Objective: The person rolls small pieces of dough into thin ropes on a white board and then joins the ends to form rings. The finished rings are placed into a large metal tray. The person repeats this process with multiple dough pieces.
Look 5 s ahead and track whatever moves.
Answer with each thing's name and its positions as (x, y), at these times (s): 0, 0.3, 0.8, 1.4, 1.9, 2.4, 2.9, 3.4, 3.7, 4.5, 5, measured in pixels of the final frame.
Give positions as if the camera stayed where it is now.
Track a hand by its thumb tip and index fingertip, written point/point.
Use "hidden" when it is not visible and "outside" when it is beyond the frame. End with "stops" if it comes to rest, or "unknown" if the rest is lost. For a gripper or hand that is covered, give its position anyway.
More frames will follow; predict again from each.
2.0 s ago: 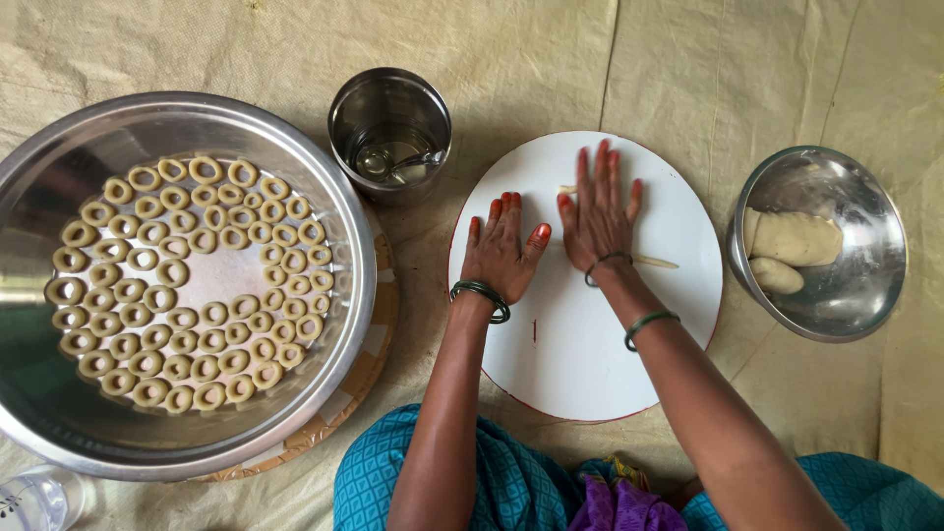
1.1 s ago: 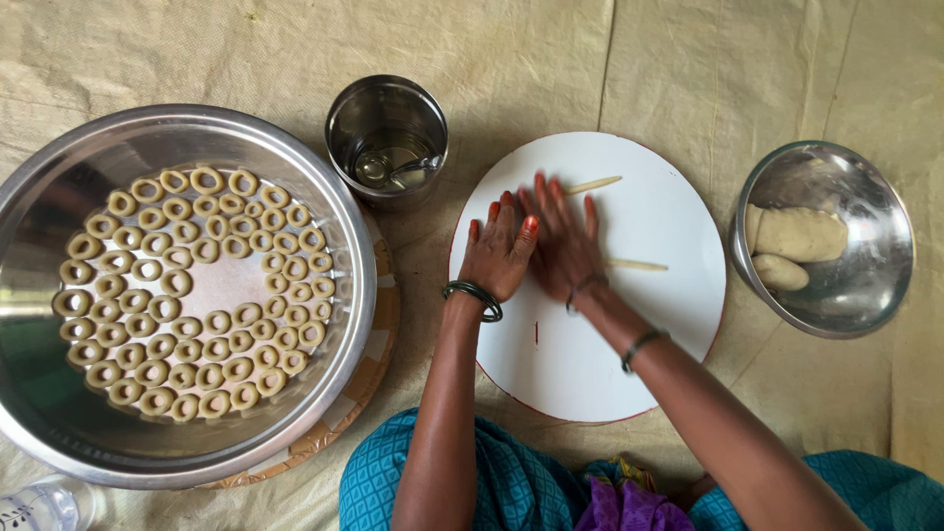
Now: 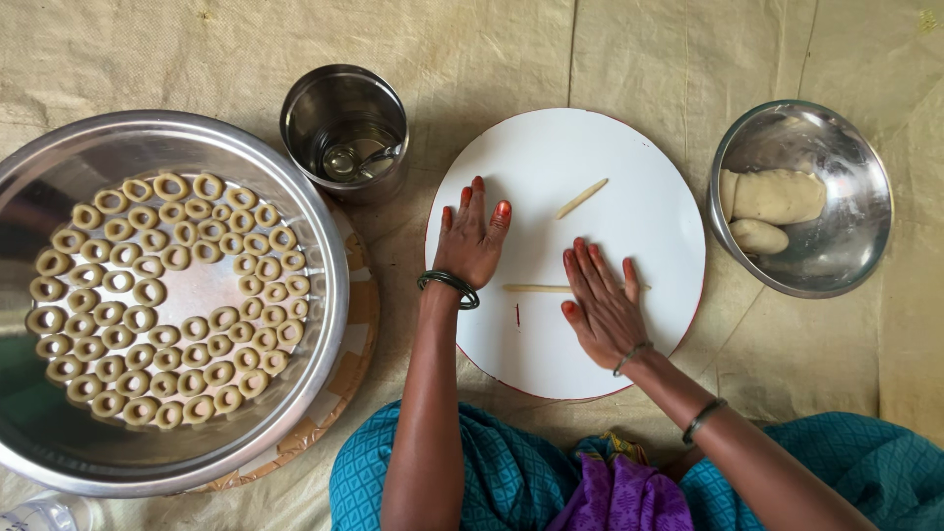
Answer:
long dough rope: (568, 289) (567, 248) (570, 249) (574, 264) (572, 257) (573, 252) (581, 272) (591, 228) (587, 277) (585, 273) (580, 272)
short dough strip: (583, 198) (570, 205) (564, 180) (571, 192) (568, 243) (560, 164) stops
right hand: (564, 301)/(569, 250) (563, 211)/(578, 164) (570, 194)/(566, 179) (587, 252)/(597, 206) (587, 234)/(598, 190) (566, 168)/(565, 160) (598, 262)/(610, 215) (607, 166)/(625, 125) (613, 272)/(616, 222) (614, 264)/(621, 218) (631, 281)/(634, 245)

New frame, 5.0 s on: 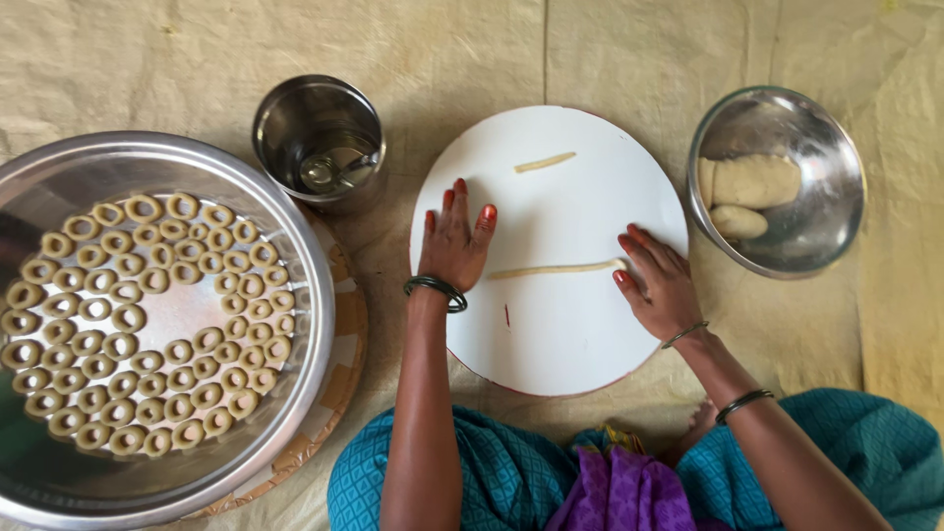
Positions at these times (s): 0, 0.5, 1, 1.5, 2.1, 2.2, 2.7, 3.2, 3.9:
long dough rope: (566, 268) (560, 268) (570, 274) (570, 274) (570, 274) (570, 274) (570, 274) (564, 271) (556, 245)
left hand: (493, 210)/(456, 183) (494, 212)/(455, 181) (600, 230)/(610, 219) (649, 336)/(728, 345) (668, 350)/(727, 339) (673, 338)/(718, 337) (534, 258)/(516, 230) (486, 265)/(492, 257) (483, 220)/(459, 190)
right hand: (617, 274)/(618, 238) (613, 279)/(627, 270) (626, 181)/(646, 150) (640, 129)/(627, 119) (637, 101)/(629, 97) (627, 93)/(625, 90) (643, 244)/(637, 230) (616, 272)/(620, 262) (548, 186)/(580, 139)

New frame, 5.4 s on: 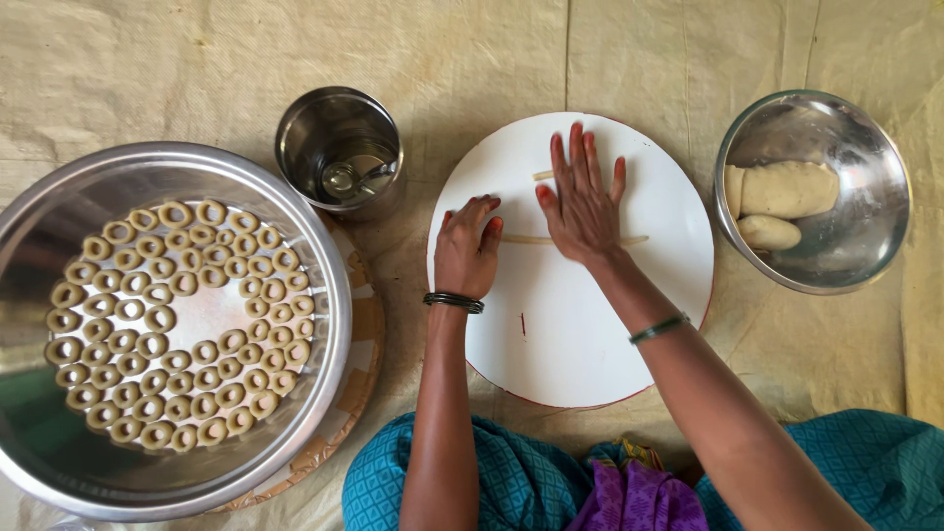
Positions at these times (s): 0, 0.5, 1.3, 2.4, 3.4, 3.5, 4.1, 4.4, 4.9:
long dough rope: (558, 240) (566, 273) (570, 274) (559, 268) (561, 277) (568, 248) (569, 279) (572, 239) (582, 248)
left hand: (495, 221)/(495, 201) (492, 212)/(490, 197) (485, 203)/(486, 196) (466, 189)/(447, 175) (470, 191)/(451, 176) (472, 193)/(451, 176) (487, 199)/(457, 176) stops
right hand: (538, 182)/(557, 128) (541, 240)/(566, 193) (512, 243)/(524, 195) (479, 228)/(477, 176) (546, 250)/(556, 204) (550, 190)/(566, 144) (547, 264)/(551, 216) (580, 199)/(590, 153) (594, 215)/(611, 171)

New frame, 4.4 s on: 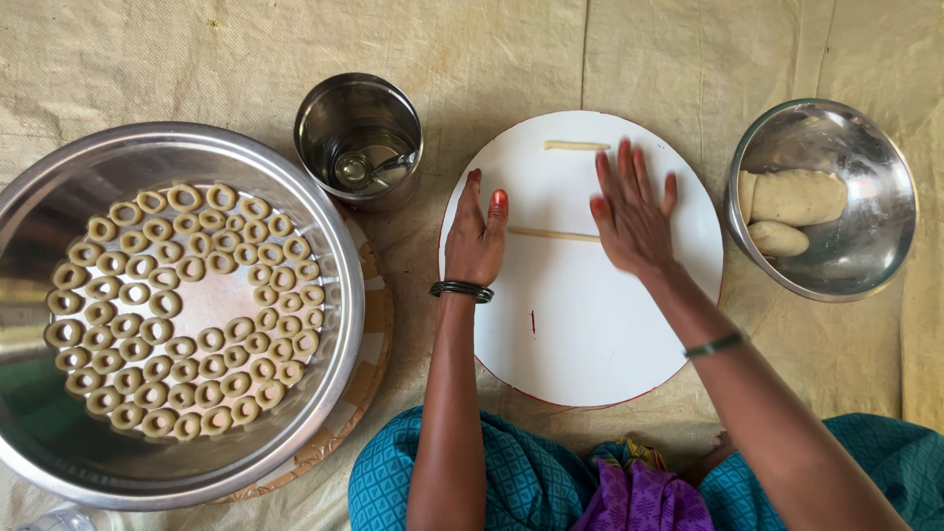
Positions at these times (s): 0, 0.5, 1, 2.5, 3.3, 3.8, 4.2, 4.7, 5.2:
long dough rope: (587, 237) (596, 247) (598, 282) (595, 300) (586, 291) (580, 266) (586, 265) (589, 267) (588, 231)
left hand: (501, 192)/(470, 170) (503, 194)/(471, 171) (506, 194)/(472, 170) (493, 189)/(472, 171) (466, 182)/(456, 168) (460, 179)/(450, 165) (462, 182)/(448, 164) (587, 278)/(547, 225) (566, 234)/(524, 180)
right hand: (594, 198)/(604, 153) (607, 215)/(624, 172) (606, 286)/(612, 238) (503, 302)/(503, 251) (484, 281)/(488, 229) (480, 264)/(475, 212) (506, 217)/(511, 171) (678, 286)/(699, 261) (673, 277)/(692, 256)

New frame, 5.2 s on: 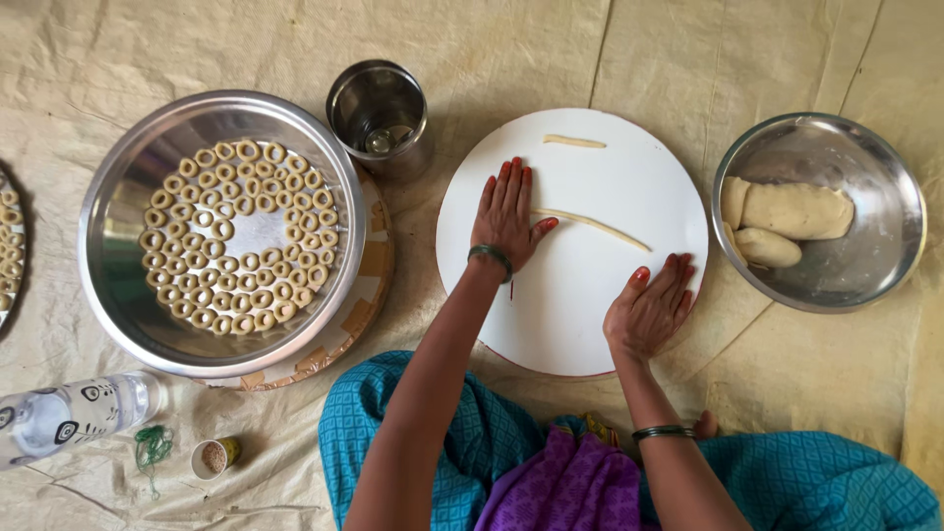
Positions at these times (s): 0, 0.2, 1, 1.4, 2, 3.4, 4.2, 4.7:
long dough rope: (578, 218) (572, 220) (570, 215) (566, 215) (566, 195) stops
left hand: (556, 219)/(525, 167) (550, 237)/(524, 183) (542, 222)/(524, 172) (540, 212)/(516, 164) (604, 424)/(612, 388) outside (454, 190)/(450, 179) (436, 189)/(449, 177)
right hand: (644, 264)/(676, 254) (642, 266)/(676, 254) (529, 314)/(521, 267) (528, 317)/(517, 269) (527, 313)/(516, 264) (530, 311)/(519, 264) (526, 299)/(514, 255) (460, 150)/(462, 110)

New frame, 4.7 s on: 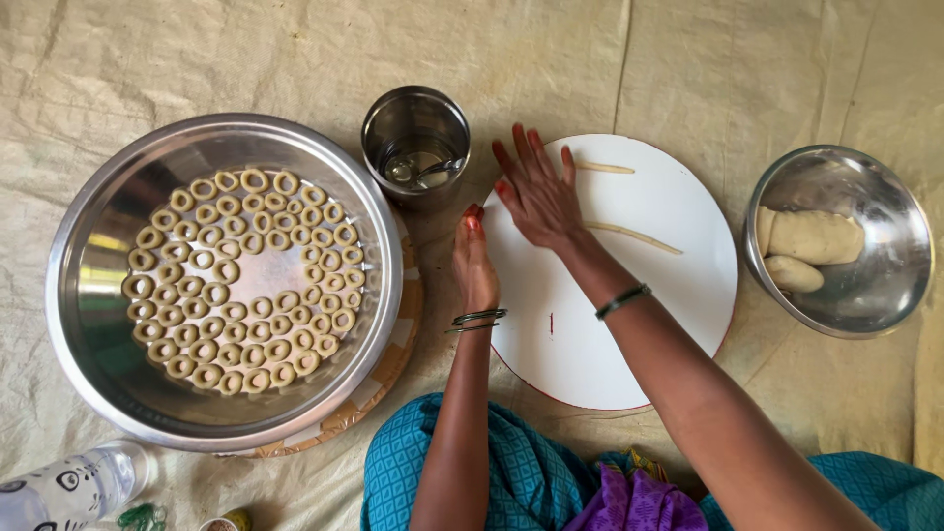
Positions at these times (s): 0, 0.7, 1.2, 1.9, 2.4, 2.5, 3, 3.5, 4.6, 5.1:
long dough rope: (599, 226) (598, 224) (600, 260) (591, 286) (596, 246) (596, 263) (594, 247) (594, 298) (589, 246) (587, 297)
right hand: (493, 179)/(494, 137) (492, 189)/(504, 145) (535, 247)/(537, 201) (544, 285)/(563, 239) (544, 201)/(556, 155) (541, 245)/(547, 198) (537, 198)/(550, 155) (511, 308)/(516, 260) (499, 198)/(505, 152) (567, 300)/(575, 254)

